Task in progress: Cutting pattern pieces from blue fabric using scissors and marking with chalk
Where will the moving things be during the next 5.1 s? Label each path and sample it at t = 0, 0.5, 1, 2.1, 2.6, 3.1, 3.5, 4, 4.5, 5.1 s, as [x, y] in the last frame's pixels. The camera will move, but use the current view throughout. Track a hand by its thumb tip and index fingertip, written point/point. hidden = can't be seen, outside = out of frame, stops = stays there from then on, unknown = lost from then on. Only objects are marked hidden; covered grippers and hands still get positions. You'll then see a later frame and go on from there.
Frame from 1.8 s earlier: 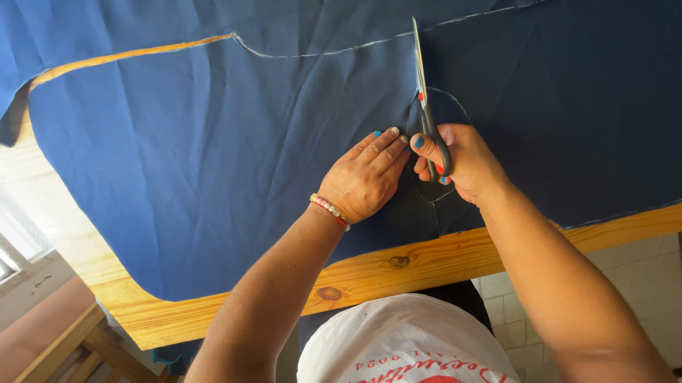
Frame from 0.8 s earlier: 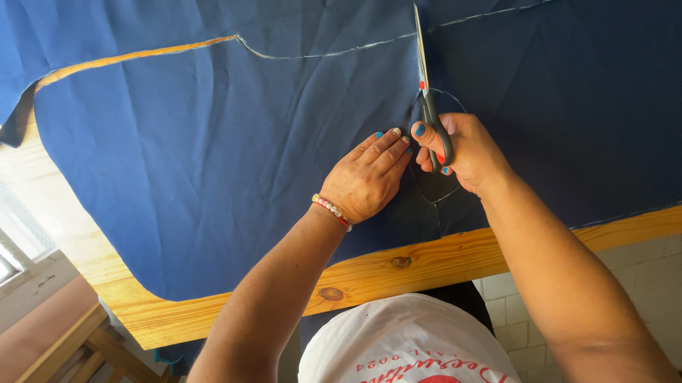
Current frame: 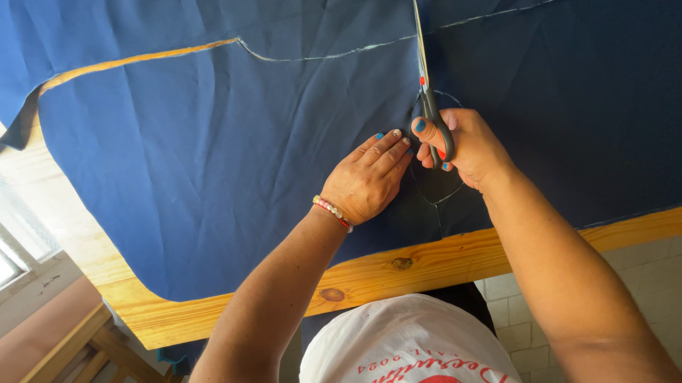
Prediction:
black and red scissors: [425, 88] [426, 87] [558, 245] [638, 237] outside outside [528, 324] [459, 326] [471, 299] [478, 302]
blue fabric panel with rounded corners: [224, 162] [224, 162] [224, 162] [208, 196] [223, 193] stops
navy fabric bodice panel: [565, 117] [565, 117] [565, 117] [565, 117] [597, 114] [584, 141] [542, 185] [496, 179] [486, 173] [484, 178]
small oval navy fabric scrap: hidden hidden [445, 148] [445, 148] [449, 150] [480, 215] [485, 241] [476, 228] [479, 227] [482, 232]
left hand: [404, 174]/[411, 153] [405, 173]/[411, 154] [414, 181]/[422, 159] [264, 273]/[250, 272] [435, 140]/[402, 141] [456, 215]/[450, 217] [460, 250]/[454, 237] [462, 265]/[459, 265] [490, 270]/[476, 287] [493, 277]/[480, 297]
right hand: [408, 118]/[425, 150] [412, 120]/[428, 151] [527, 264]/[536, 269] [601, 258]/[615, 258] [661, 201]/outside outside [517, 338]/[513, 323] [443, 342]/[428, 343] [450, 308]/[442, 314] [459, 309]/[447, 312]

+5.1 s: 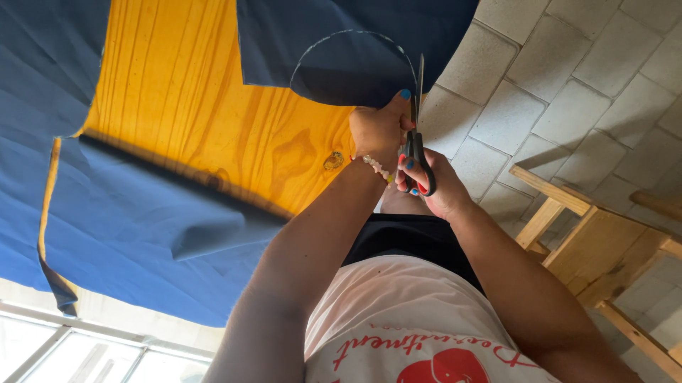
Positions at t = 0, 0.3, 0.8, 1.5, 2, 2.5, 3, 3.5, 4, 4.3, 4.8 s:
black and red scissors: [416, 131] [416, 128] [416, 128] [425, 129] [423, 122] [420, 115] [423, 111] [422, 99] [423, 85] [425, 81] [419, 81]
navy fabric bodice panel: [357, 17] [358, 18] [360, 18] [371, 16] [376, 5] [381, 2] outside outside outside outside outside
right hand: [398, 156]/[401, 167] [400, 155]/[401, 164] [398, 154]/[404, 170] [407, 161]/[427, 174] [410, 154]/[427, 173] [407, 147]/[427, 168] [412, 143]/[436, 162] [414, 132]/[440, 146] [426, 120]/[453, 124] [432, 115]/[458, 116] [425, 114]/[446, 121]

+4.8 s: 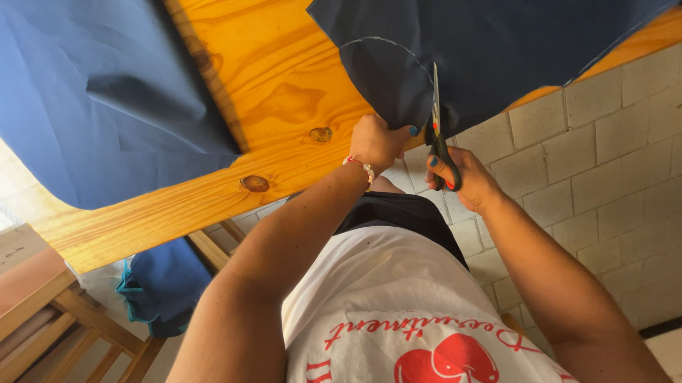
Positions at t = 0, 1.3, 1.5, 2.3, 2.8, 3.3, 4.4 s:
black and red scissors: [437, 128] [437, 128] [437, 126] [438, 117] [440, 118] [448, 112] [448, 104]
navy fabric bodice panel: [496, 37] [497, 37] [497, 37] [497, 29] [499, 29] [507, 13] [505, 4]
right hand: [424, 152]/[430, 169] [423, 151]/[430, 167] [425, 146]/[427, 164] [425, 145]/[433, 159] [425, 146]/[437, 159] [441, 142]/[455, 154] [447, 134]/[464, 146]

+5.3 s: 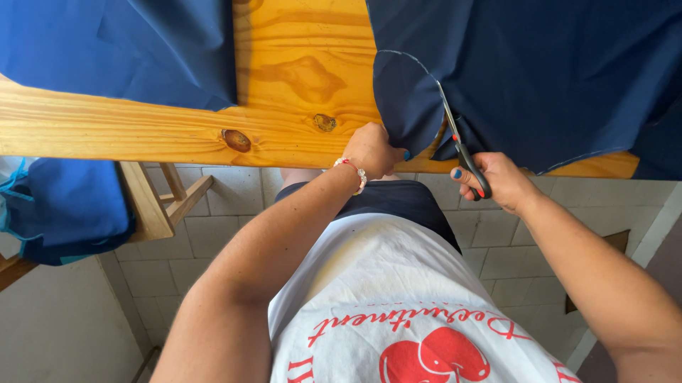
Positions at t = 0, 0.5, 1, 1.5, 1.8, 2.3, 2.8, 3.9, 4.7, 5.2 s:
black and red scissors: [456, 139] [456, 134] [454, 125] [453, 125] [453, 125] [454, 122] [458, 116] [457, 102] [455, 90] [453, 84]
navy fabric bodice panel: [533, 74] [537, 67] [537, 62] [540, 60] [538, 61] [540, 57] [543, 48] [536, 40] [531, 34] [527, 34]
right hand: [448, 170]/[462, 182] [450, 164]/[465, 175] [448, 156]/[460, 169] [448, 153]/[455, 167] [447, 153]/[456, 167] [449, 155]/[464, 165] [452, 149]/[469, 157] [459, 135]/[476, 138] [459, 124]/[478, 127] [460, 119]/[480, 119]

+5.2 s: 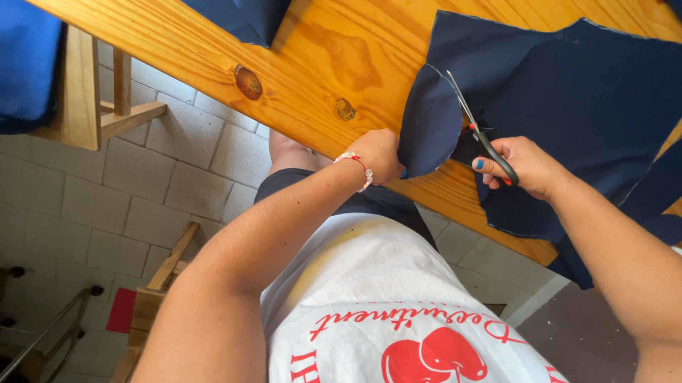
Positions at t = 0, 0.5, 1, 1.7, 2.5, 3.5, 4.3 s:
black and red scissors: [474, 129] [475, 123] [478, 117] [483, 108] [481, 100] [482, 88] [473, 85]
navy fabric bodice panel: [559, 117] [558, 117] [559, 114] [547, 138] [543, 142] [541, 135] [541, 132]
right hand: [467, 162]/[481, 169] [476, 160]/[488, 162] [480, 154]/[492, 156] [490, 146]/[514, 141] [490, 139]/[514, 131] [496, 128]/[530, 110] [488, 123]/[515, 109]

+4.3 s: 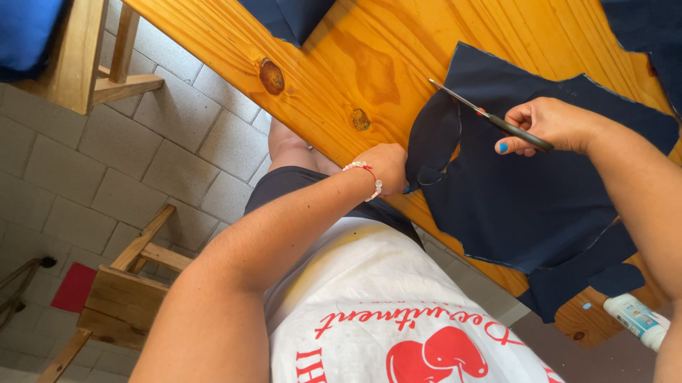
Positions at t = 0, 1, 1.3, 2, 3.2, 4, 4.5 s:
black and red scissors: [485, 114] [513, 114] [427, 100] [423, 47] stops
blue fabric panel with rounded corners: [288, 15] [288, 15] [288, 15] outside [663, 294] [547, 209] [541, 202]
navy fabric bodice panel: [543, 168] [622, 138] [622, 138] [622, 138] [622, 138] [622, 138] [497, 212]
small oval navy fabric scrap: [434, 137] [303, 31] outside outside stops
left hand: [401, 188]/[393, 182] [321, 52]/[314, 55] outside outside outside [522, 93]/[536, 95] [491, 72]/[501, 79]
right hand: [495, 152]/[521, 143] [490, 165]/[512, 158] [424, 138]/[446, 127] [429, 28]/outside outside/[532, 360] [466, 237]/[474, 235] [442, 206]/[471, 209]

